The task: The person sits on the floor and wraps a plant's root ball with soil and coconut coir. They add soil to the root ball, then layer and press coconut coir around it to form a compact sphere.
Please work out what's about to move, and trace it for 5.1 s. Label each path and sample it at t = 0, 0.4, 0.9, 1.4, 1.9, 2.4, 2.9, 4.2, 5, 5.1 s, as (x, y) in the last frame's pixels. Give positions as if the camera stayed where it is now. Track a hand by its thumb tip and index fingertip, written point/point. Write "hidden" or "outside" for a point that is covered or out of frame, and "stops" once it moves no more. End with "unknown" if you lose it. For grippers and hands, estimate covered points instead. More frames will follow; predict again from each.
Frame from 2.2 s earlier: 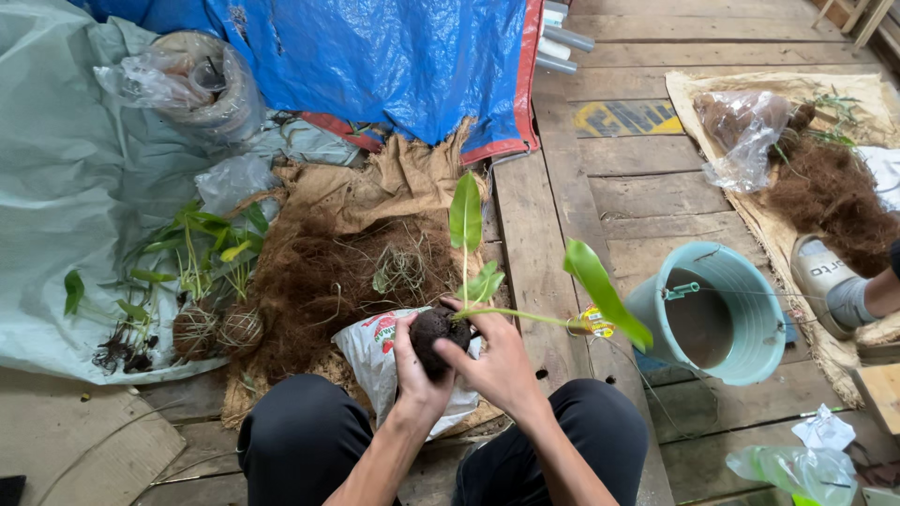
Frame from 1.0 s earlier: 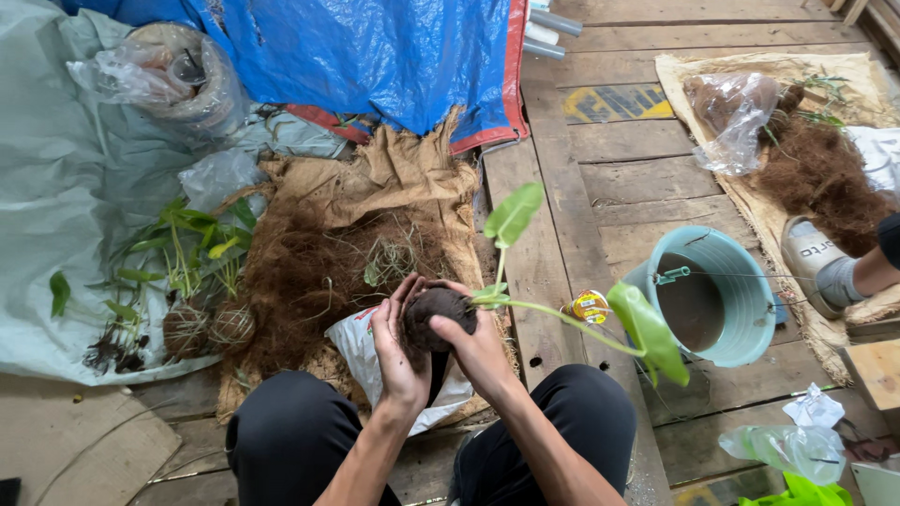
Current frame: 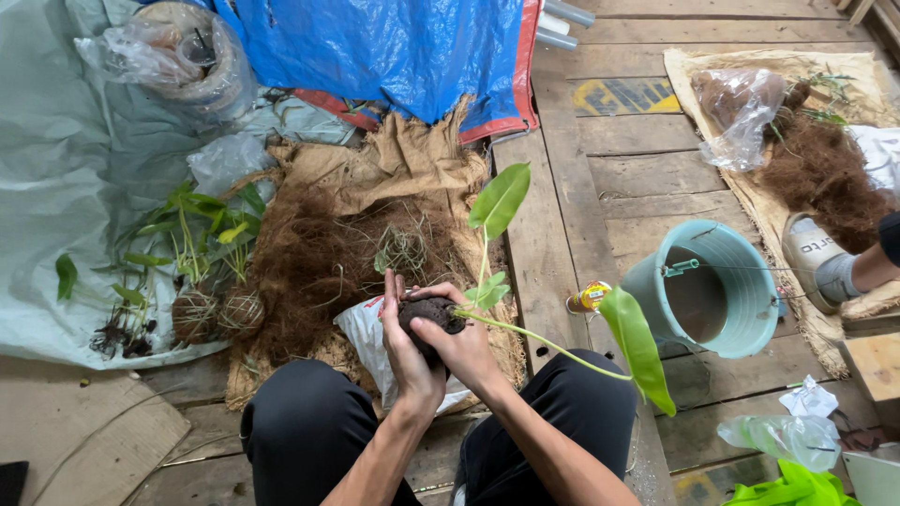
leafy plant with soil root ball: (430, 322) (417, 322) (426, 321) (430, 315) (427, 312) (431, 309) (418, 305) (409, 312) (411, 315) (417, 311)
left hand: (384, 301)/(389, 271) (376, 301)/(397, 269) (384, 303)/(393, 275) (384, 295)/(405, 269) (390, 295)/(408, 267) (387, 292)/(402, 267) (432, 317)/(402, 273) (348, 298)/(377, 279) (362, 301)/(380, 274) (363, 300)/(384, 272)
right hand: (415, 323)/(416, 300) (401, 337)/(408, 295) (414, 331)/(415, 297) (425, 316)/(422, 286) (425, 315)/(423, 283) (431, 301)/(427, 277) (403, 327)/(407, 282) (386, 329)/(399, 286) (390, 330)/(399, 294) (397, 323)/(403, 293)

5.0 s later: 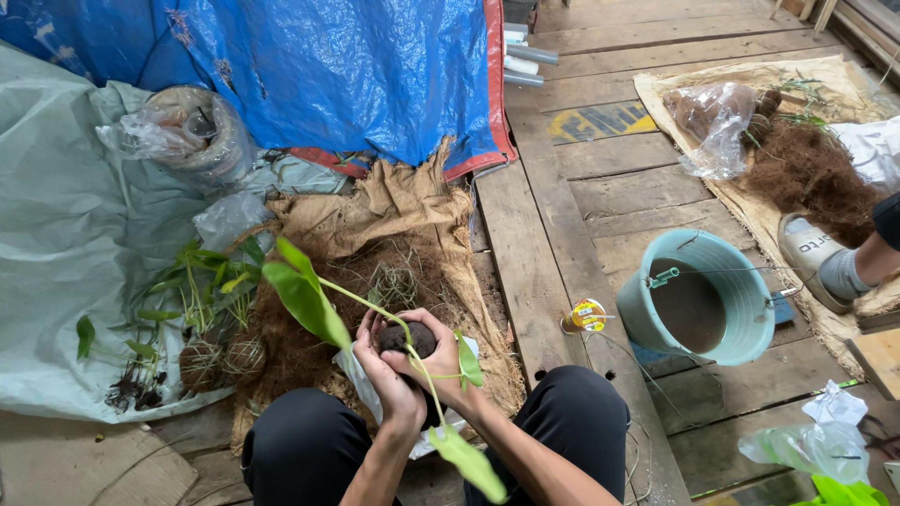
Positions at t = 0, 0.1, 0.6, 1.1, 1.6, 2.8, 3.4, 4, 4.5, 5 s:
leafy plant with soil root ball: (406, 343) (412, 338) (413, 336) (420, 333) (425, 329) (444, 322) (436, 332) (447, 331) (427, 347) (396, 360)
white plastic soil bag: (366, 387) (366, 387) (366, 387) (366, 387) (366, 387) (366, 387) (366, 387) (366, 387) (366, 387) (430, 391)
left hand: (359, 333)/(376, 307) (360, 332)/(379, 304) (363, 335)/(385, 305) (377, 337)/(389, 307) (390, 336)/(401, 304) (401, 317)/(418, 293) (394, 320)/(412, 294) (392, 327)/(405, 303) (391, 329)/(415, 313) (363, 343)/(395, 329)
right hand: (386, 359)/(394, 323) (392, 352)/(397, 322) (392, 352)/(396, 306) (408, 337)/(411, 303) (406, 346)/(409, 306) (459, 308)/(452, 294) (445, 322)/(446, 293) (457, 308)/(446, 299) (411, 342)/(414, 316) (446, 317)/(440, 322)

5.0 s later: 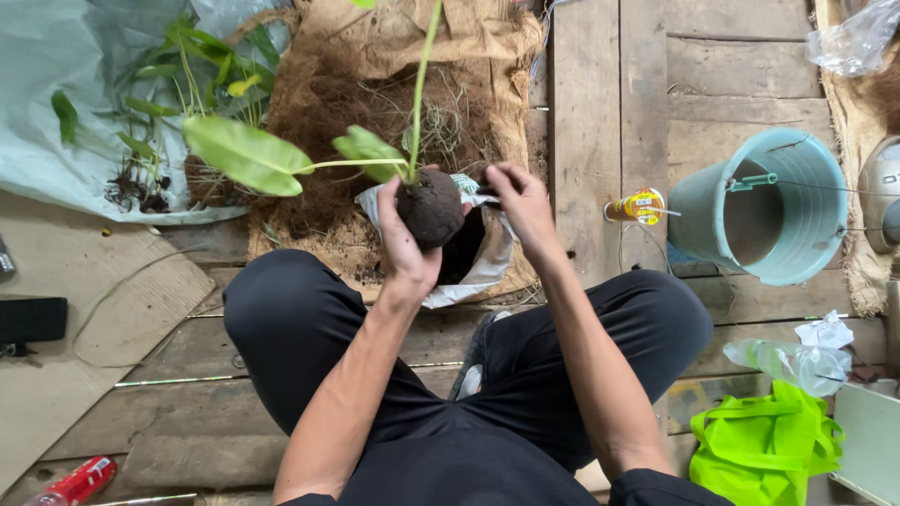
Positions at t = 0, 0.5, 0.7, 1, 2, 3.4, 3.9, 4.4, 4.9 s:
leafy plant with soil root ball: (429, 207) (407, 209) (398, 209) (399, 214) (406, 215) (409, 211) stops
white plastic soil bag: (463, 250) (453, 241) (450, 237) (453, 235) (452, 211) stops
left hand: (394, 179)/(433, 170) (369, 183)/(408, 171) (360, 184)/(401, 174) (363, 188)/(400, 181) (369, 188)/(406, 178) (373, 185)/(406, 175) (381, 185)/(411, 172) stops
right hand: (491, 168)/(481, 172) (454, 169)/(445, 163) (450, 172)/(441, 171) (474, 247)/(506, 251) (482, 187)/(493, 175) (446, 216)/(457, 189) (448, 206)/(471, 185) (459, 215)/(478, 190) (454, 217)/(470, 197)

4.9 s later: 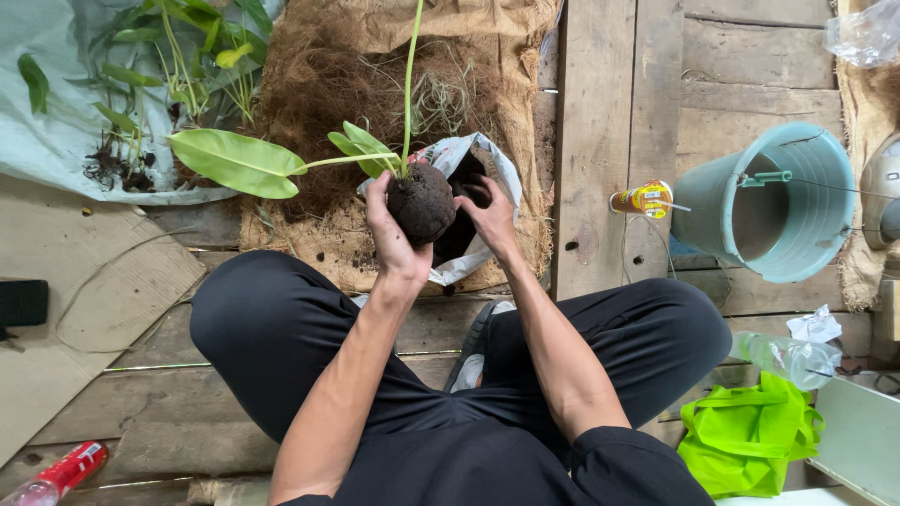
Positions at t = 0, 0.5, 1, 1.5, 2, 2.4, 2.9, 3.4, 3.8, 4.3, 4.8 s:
left hand: (383, 175)/(412, 159) (377, 178)/(403, 167) (379, 177)/(410, 160) (381, 179)/(413, 160) (381, 176)/(417, 162) (381, 178)/(416, 159) (379, 180)/(413, 163) (373, 174)/(410, 163) (376, 178)/(409, 162) (375, 183)/(409, 166) (361, 148)/(426, 133)
right hand: (456, 197)/(474, 174) (453, 200)/(469, 182) (463, 198)/(470, 195) (469, 184)/(474, 179) (475, 179)/(478, 164) (515, 104)/(513, 95) (520, 93)/(539, 88) (524, 114)/(534, 109) (455, 228)/(465, 201) (465, 227)/(471, 210) (512, 189)/(499, 177)

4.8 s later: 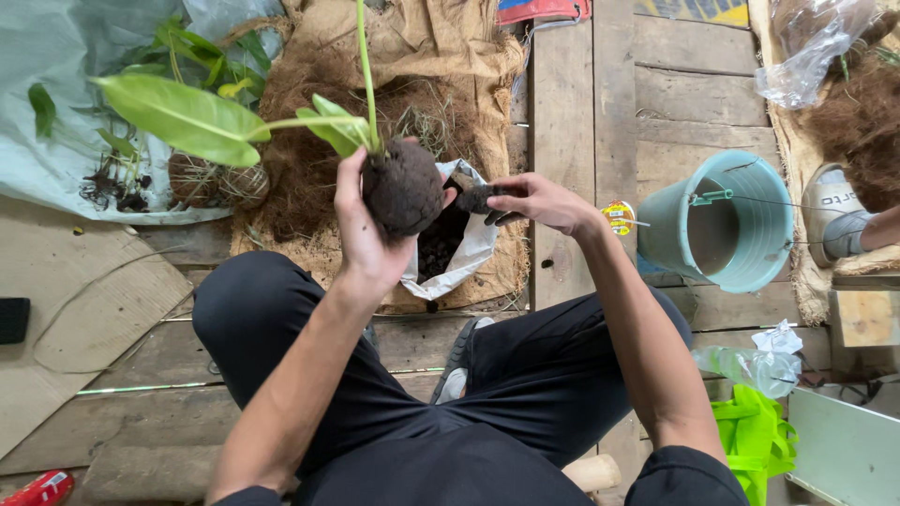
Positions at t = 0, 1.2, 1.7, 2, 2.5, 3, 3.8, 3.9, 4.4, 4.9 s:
leafy plant with soil root ball: (402, 187) (434, 146) (428, 148) (425, 148) (429, 149) (432, 146) (440, 147) (439, 147) (395, 153) (381, 133)
clump of dark soil: (487, 200) (458, 225) (456, 213) (468, 200) (474, 201) (474, 202) (474, 202) (470, 202) (482, 176) (469, 172)
left hand: (358, 149)/(412, 142) (394, 105)/(449, 106) (387, 105)/(442, 104) (384, 104)/(439, 103) (386, 109)/(438, 107) (391, 106)/(441, 105) (401, 106)/(450, 107) (400, 104)/(450, 105) (351, 110)/(407, 108) (312, 97)/(391, 85)
right hand: (489, 200)/(478, 193) (456, 220)/(457, 215) (453, 208)/(448, 198) (464, 194)/(455, 185) (469, 195)/(467, 184) (470, 200)/(463, 189) (468, 202)/(461, 192) (472, 194)/(460, 186) (490, 173)/(477, 158) (479, 163)/(463, 146)

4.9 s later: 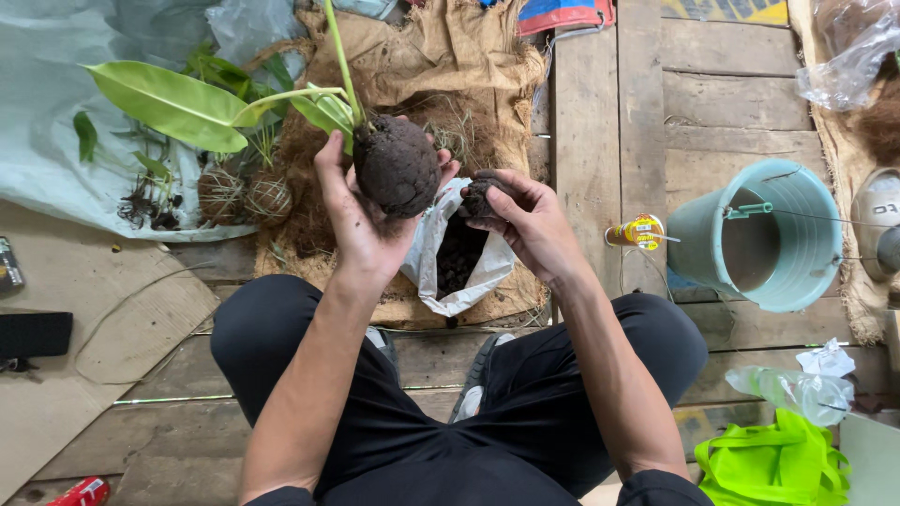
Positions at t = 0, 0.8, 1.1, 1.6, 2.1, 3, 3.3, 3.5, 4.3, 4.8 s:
leafy plant with soil root ball: (395, 166) (419, 175) (420, 168) (441, 167) (458, 146) (478, 156) (489, 141) (489, 142) (527, 144) (473, 164)
clump of dark soil: (484, 198) (513, 148) (522, 141) (516, 102) (534, 123) (551, 170) (551, 161) (556, 154) (536, 148) (524, 144)
left hand: (329, 137)/(404, 121) (359, 146)/(421, 138) (358, 145)/(407, 132) (386, 136)/(446, 125) (398, 122)/(444, 107) (430, 122)/(492, 124) (444, 119)/(485, 110) (436, 120)/(472, 104) (481, 139)/(494, 105) (425, 136)/(475, 125)
right hand: (492, 190)/(477, 173) (509, 148)/(510, 122) (524, 145)/(516, 121) (549, 94)/(522, 72) (566, 134)/(553, 95) (572, 177)/(565, 146) (572, 171)/(570, 131) (571, 168)/(580, 125) (542, 176)/(555, 125) (524, 168)/(527, 121)

